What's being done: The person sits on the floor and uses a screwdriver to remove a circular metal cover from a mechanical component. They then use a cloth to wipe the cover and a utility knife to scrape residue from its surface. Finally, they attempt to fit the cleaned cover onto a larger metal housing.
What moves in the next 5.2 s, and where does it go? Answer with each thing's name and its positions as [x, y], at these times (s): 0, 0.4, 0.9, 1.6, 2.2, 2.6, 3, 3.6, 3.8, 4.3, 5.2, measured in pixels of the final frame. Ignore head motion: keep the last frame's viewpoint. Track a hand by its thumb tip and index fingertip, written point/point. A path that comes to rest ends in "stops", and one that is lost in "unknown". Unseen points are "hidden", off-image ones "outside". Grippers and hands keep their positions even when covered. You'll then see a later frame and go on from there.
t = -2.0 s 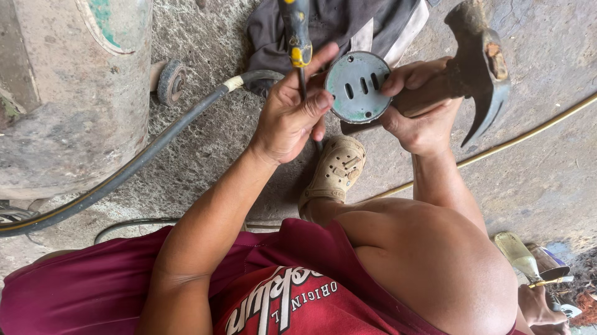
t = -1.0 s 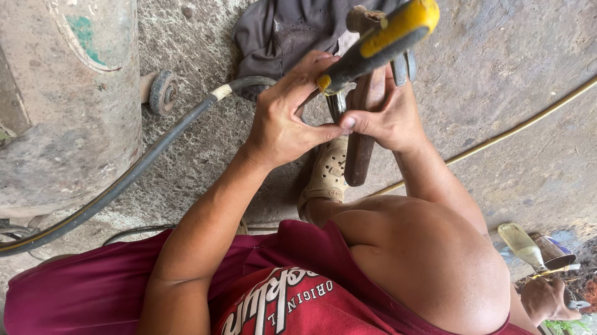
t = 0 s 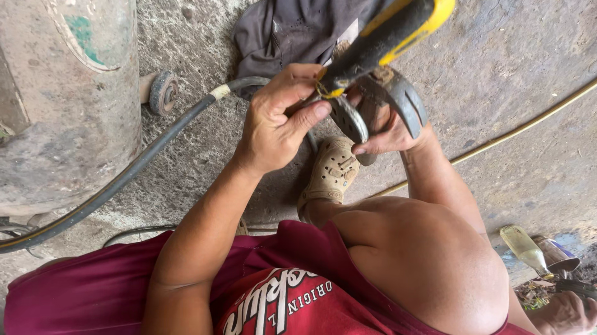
round slotted metal plate: [347, 117] [347, 117] [374, 87] outside outside outside outside outside outside outside outside
yellow and black screwdriver: [347, 70] [335, 63] [318, 36] hidden outside outside outside outside outside outside outside
claw hammer with wooden handle: [377, 104] [375, 109] [384, 118] outside outside outside outside outside outside outside outside
left hand: [330, 107]/[333, 86] [319, 102]/[324, 89] [316, 79]/[333, 65] outside outside outside outside outside outside outside outside
right hand: [359, 154]/[356, 91] [357, 155]/[351, 89] [397, 115]/[381, 85] unknown

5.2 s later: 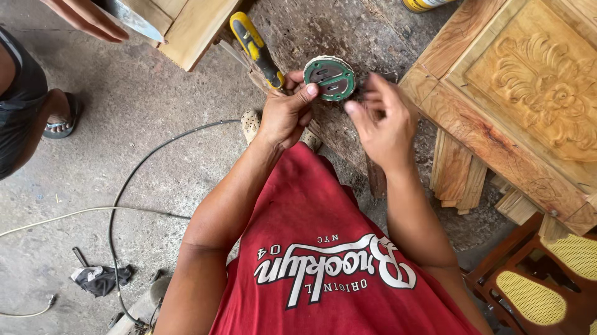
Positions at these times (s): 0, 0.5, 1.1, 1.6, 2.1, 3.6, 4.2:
round slotted metal plate: [329, 79] [313, 66] [313, 67] [311, 65] [306, 69] [321, 62] [321, 62]
yellow and black screwdriver: [269, 70] [239, 56] [218, 132] [193, 99] [195, 91] hidden hidden
claw hammer with wooden handle: [375, 167] [375, 167] [375, 167] [375, 167] [375, 167] [426, 122] [377, 66]
left hand: [313, 87]/[310, 77] [254, 90]/[261, 76] [253, 117]/[252, 114] [241, 102]/[236, 91] [238, 107]/[233, 93] [311, 59]/[307, 61] [309, 54]/[313, 44]
right hand: [348, 103]/[369, 76] [332, 67]/[331, 56] [332, 67]/[331, 58] [328, 66]/[327, 55] [320, 70]/[319, 56] [403, 132]/[428, 109] [411, 74]/[422, 44]

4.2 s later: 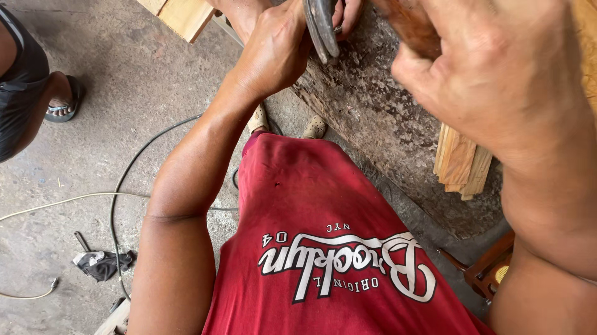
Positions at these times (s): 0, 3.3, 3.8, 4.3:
claw hammer with wooden handle: [401, 19] outside outside [546, 52]
left hand: [318, 29]/[322, 16] outside unknown
right hand: [432, 43]/[450, 4] [426, 26]/[447, 9] [424, 23]/outside [502, 59]/[507, 69]

